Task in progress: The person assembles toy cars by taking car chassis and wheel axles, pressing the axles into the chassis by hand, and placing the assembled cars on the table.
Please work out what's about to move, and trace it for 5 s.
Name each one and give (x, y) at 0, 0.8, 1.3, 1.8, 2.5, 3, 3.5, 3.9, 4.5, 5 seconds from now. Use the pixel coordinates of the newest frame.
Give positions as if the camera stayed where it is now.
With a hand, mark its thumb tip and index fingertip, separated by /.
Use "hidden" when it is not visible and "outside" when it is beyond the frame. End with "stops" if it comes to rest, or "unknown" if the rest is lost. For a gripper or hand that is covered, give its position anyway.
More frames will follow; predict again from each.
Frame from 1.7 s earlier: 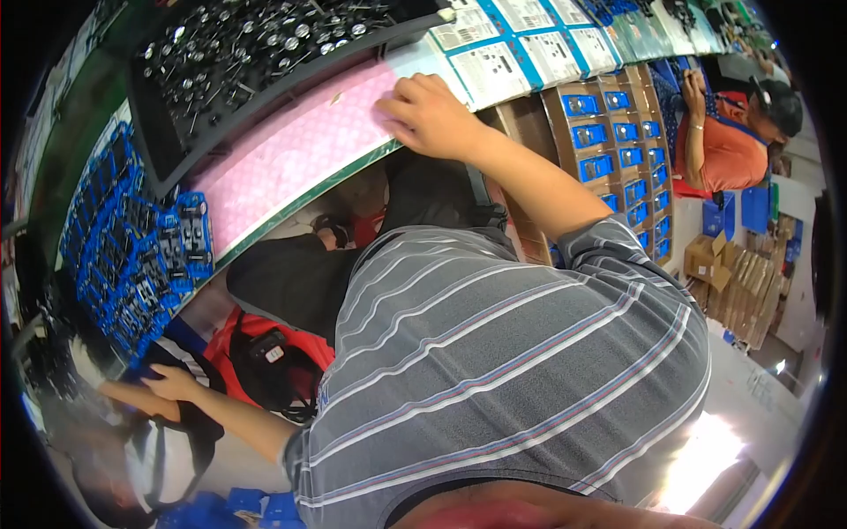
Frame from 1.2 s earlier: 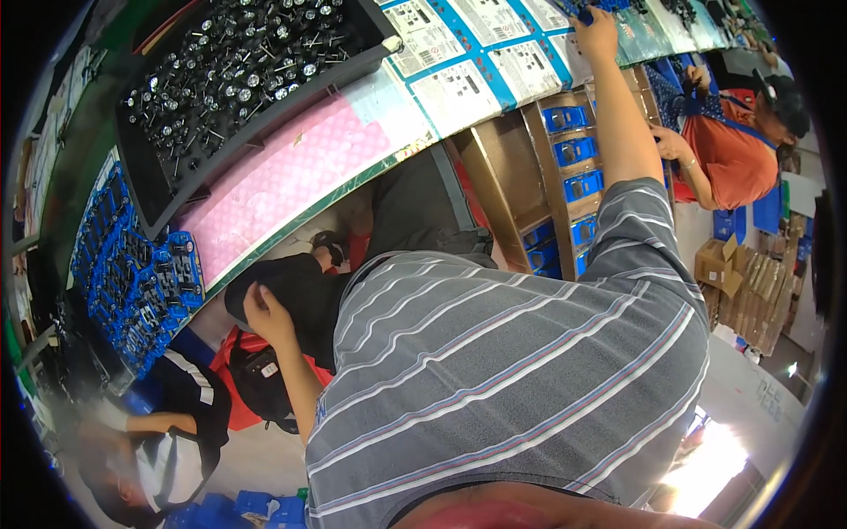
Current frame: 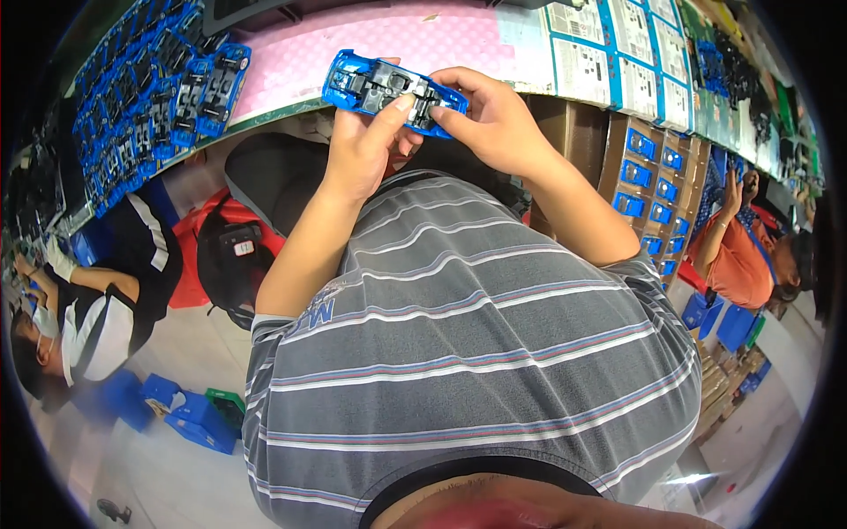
blue toy car chassis: (393, 94) (365, 87) (367, 91) (365, 99) (370, 100) (372, 98) (310, 134) (215, 188) (85, 228) (95, 196)
axle with black wheels: hidden hidden (422, 61) (401, 104) (404, 107) (374, 125) (344, 145) (248, 185) hidden hidden
axle with black wheels: hidden hidden hidden hidden outside (342, 99) (280, 126) (196, 182) hidden hidden
left hand: (404, 97)/(396, 65) (371, 82)/(364, 58) (383, 92)/(368, 63) (378, 98)/(367, 75) (386, 99)/(381, 84) (396, 121)/(389, 112) (324, 148)/(306, 120) (211, 191)/(213, 162) (82, 225)/(83, 231) (91, 196)/(94, 195)
right hand: (437, 111)/(429, 89) outside (416, 118)/(444, 72) (424, 76)/(452, 25) outside (351, 125)/(350, 78) (342, 97)/(345, 62) (400, 27)/(403, 20) (405, 30)/(408, 24) (408, 32)/(409, 25)

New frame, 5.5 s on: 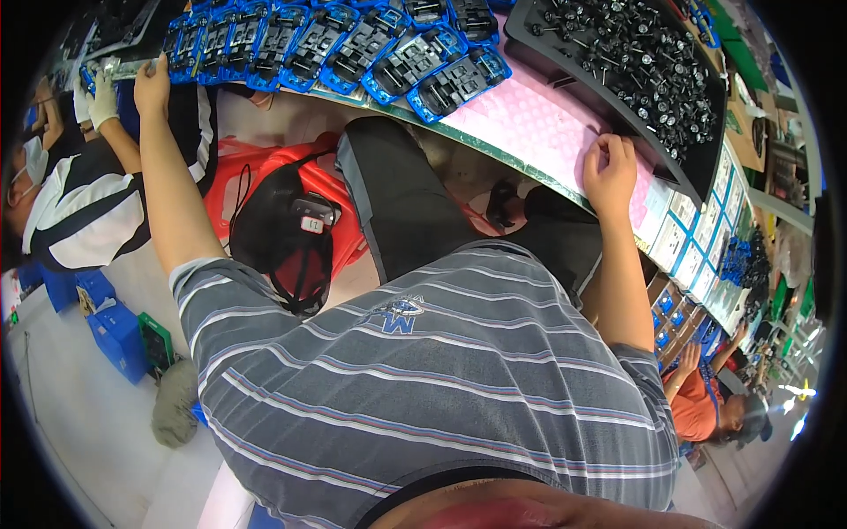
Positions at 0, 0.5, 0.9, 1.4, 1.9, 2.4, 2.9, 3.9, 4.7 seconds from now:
blue toy car chassis: hidden hidden hidden hidden hidden hidden (722, 255) (599, 194) (579, 189)
left hand: (162, 56)/(150, 66) (172, 55)/(163, 65) (165, 64)/(158, 72) (158, 81)/(146, 88) (356, 161)/(354, 156) (354, 164)/(346, 151) (405, 159)/(405, 149) (607, 204)/(609, 168) (588, 205)/(588, 166)

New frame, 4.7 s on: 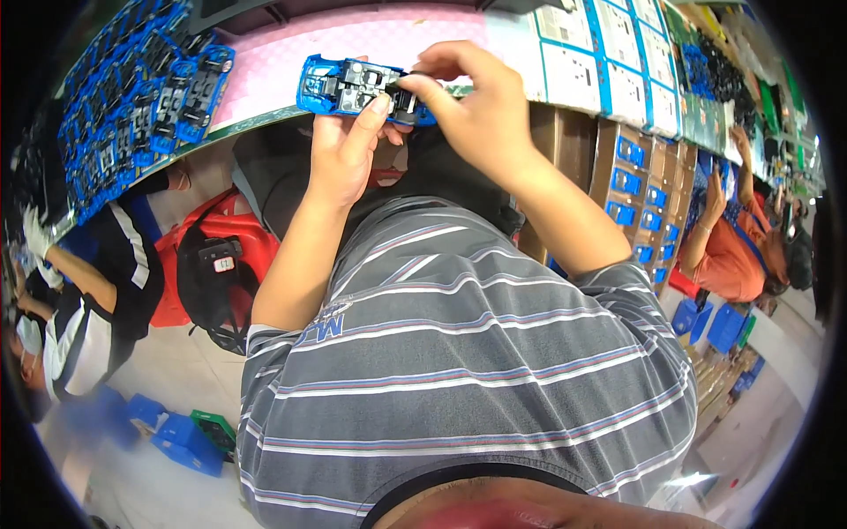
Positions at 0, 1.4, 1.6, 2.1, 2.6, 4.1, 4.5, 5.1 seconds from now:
blue toy car chassis: (367, 91) (359, 114) (389, 113) (334, 141) (105, 224) hidden hidden hidden
axle with black wheels: (405, 93) (396, 122) (387, 131) (367, 153) (126, 219) hidden hidden hidden
axle with black wheels: hidden outside (382, 100) (303, 130) (86, 227) hidden hidden hidden
left hand: (380, 100)/(372, 62) (369, 122)/(360, 88) (409, 124)/(407, 110) (337, 153)/(318, 121) (94, 237)/(97, 228) (279, 181)/(278, 177) (275, 179)/(273, 175) (315, 152)/(315, 148)
right hand: (411, 81)/(426, 65) outside (399, 83)/(398, 68) (437, 42)/(440, 36) (469, 36)/(470, 32) (460, 48)/(462, 41) (562, 55)/(571, 46) (669, 90)/(687, 100)

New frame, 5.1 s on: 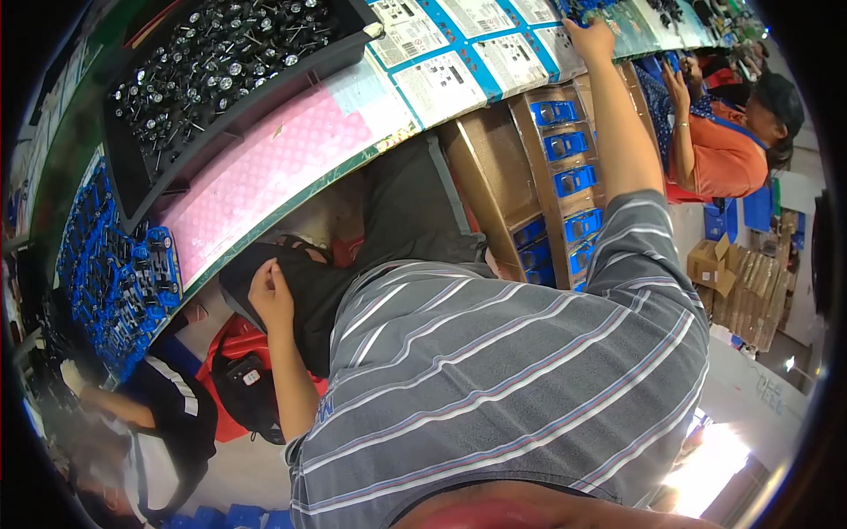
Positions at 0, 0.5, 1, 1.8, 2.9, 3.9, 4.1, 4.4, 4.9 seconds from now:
blue toy car chassis: (578, 13) (298, 230) (278, 257) (282, 246) (269, 231) (286, 259) (286, 261) (283, 260) (206, 339)
axle with black wheels: hidden hidden hidden (302, 231) (295, 215) hidden hidden hidden (227, 320)
axle with black wheels: hidden hidden hidden hidden outside (269, 288) (262, 293) (259, 288) (194, 343)
left hand: (276, 266)/(276, 262) (304, 231)/(301, 196) (285, 254)/(277, 225) (299, 242)/(275, 218) (280, 230)/(257, 210) (331, 262)/(288, 237) (322, 264)/(294, 244) (319, 268)/(304, 251) (212, 340)/(198, 325)
right hand: (563, 22)/(588, 20) (358, 202)/(354, 154) (321, 18)/(321, 16) (322, 254)/(297, 212) outside (295, 302)/(281, 280) (288, 304)/(267, 282) (284, 301)/(262, 277) (277, 160)/(277, 152)

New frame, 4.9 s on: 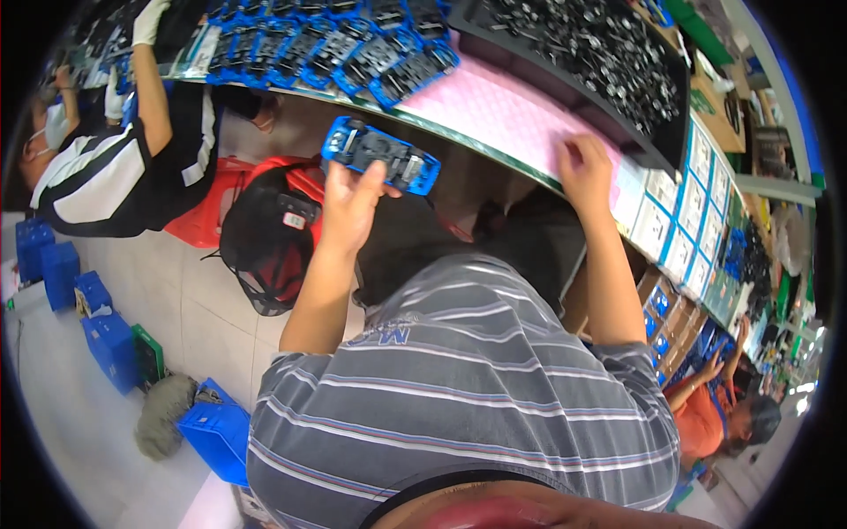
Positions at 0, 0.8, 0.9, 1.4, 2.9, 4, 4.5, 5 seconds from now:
blue toy car chassis: (380, 156) (189, 67) (198, 62) (193, 59) hidden hidden hidden hidden
blue toy car chassis: hidden hidden hidden hidden hidden (599, 206) (514, 194) (507, 165)
axle with black wheels: hidden hidden hidden hidden hidden hidden (616, 101) (632, 119)
left hand: (377, 163)/(369, 136) (188, 58)/(193, 64) (191, 56)/(195, 60) (221, 102)/(216, 104) (428, 172)/(420, 169) (594, 205)/(593, 200) (524, 196)/(526, 177) (518, 168)/(519, 143)
right hand: (563, 145)/(570, 143) (570, 147)/(575, 148) (570, 145)/(576, 146) (561, 149)/(567, 149) (727, 257)/(727, 256) (631, 218)/(644, 203) (619, 116)/(623, 103) (623, 146)/(628, 134)

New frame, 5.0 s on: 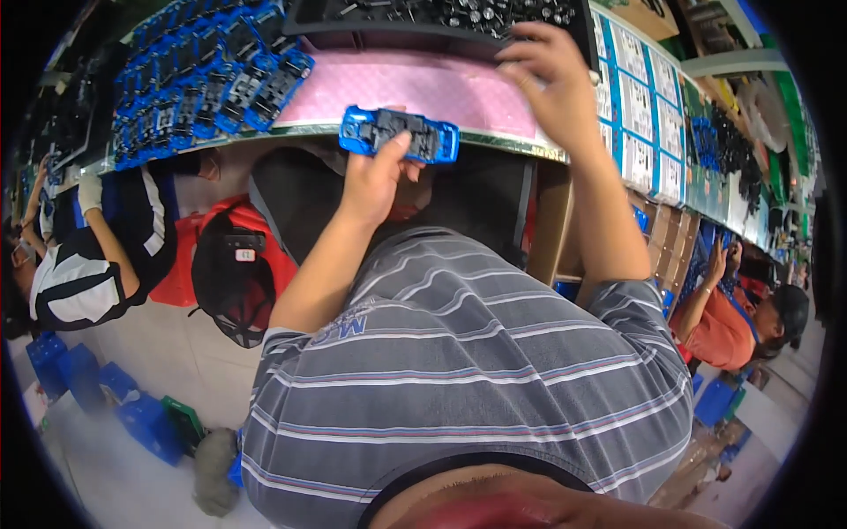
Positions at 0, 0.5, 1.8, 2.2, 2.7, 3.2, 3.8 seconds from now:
blue toy car chassis: (398, 136) (403, 135) (393, 142) (403, 145) (408, 159) (392, 161) (382, 157)
axle with black wheels: (510, 37) (433, 138) (424, 144) (435, 149) (438, 167) (424, 168) (414, 168)
axle with black wheels: hidden hidden hidden (496, 53) (380, 151) (358, 152) (349, 146)
left hand: (406, 135)/(406, 111) (408, 136)/(410, 111) (404, 145)/(400, 118) (411, 150)/(406, 123) (419, 168)/(419, 141) (408, 162)/(409, 157) (399, 160)/(401, 155)
right hand: (511, 69)/(511, 55) (443, 154)/(452, 101) (533, 40)/(533, 40) (494, 70)/(493, 50) (440, 138)/(439, 99) (435, 166)/(426, 151) (427, 168)/(413, 154)

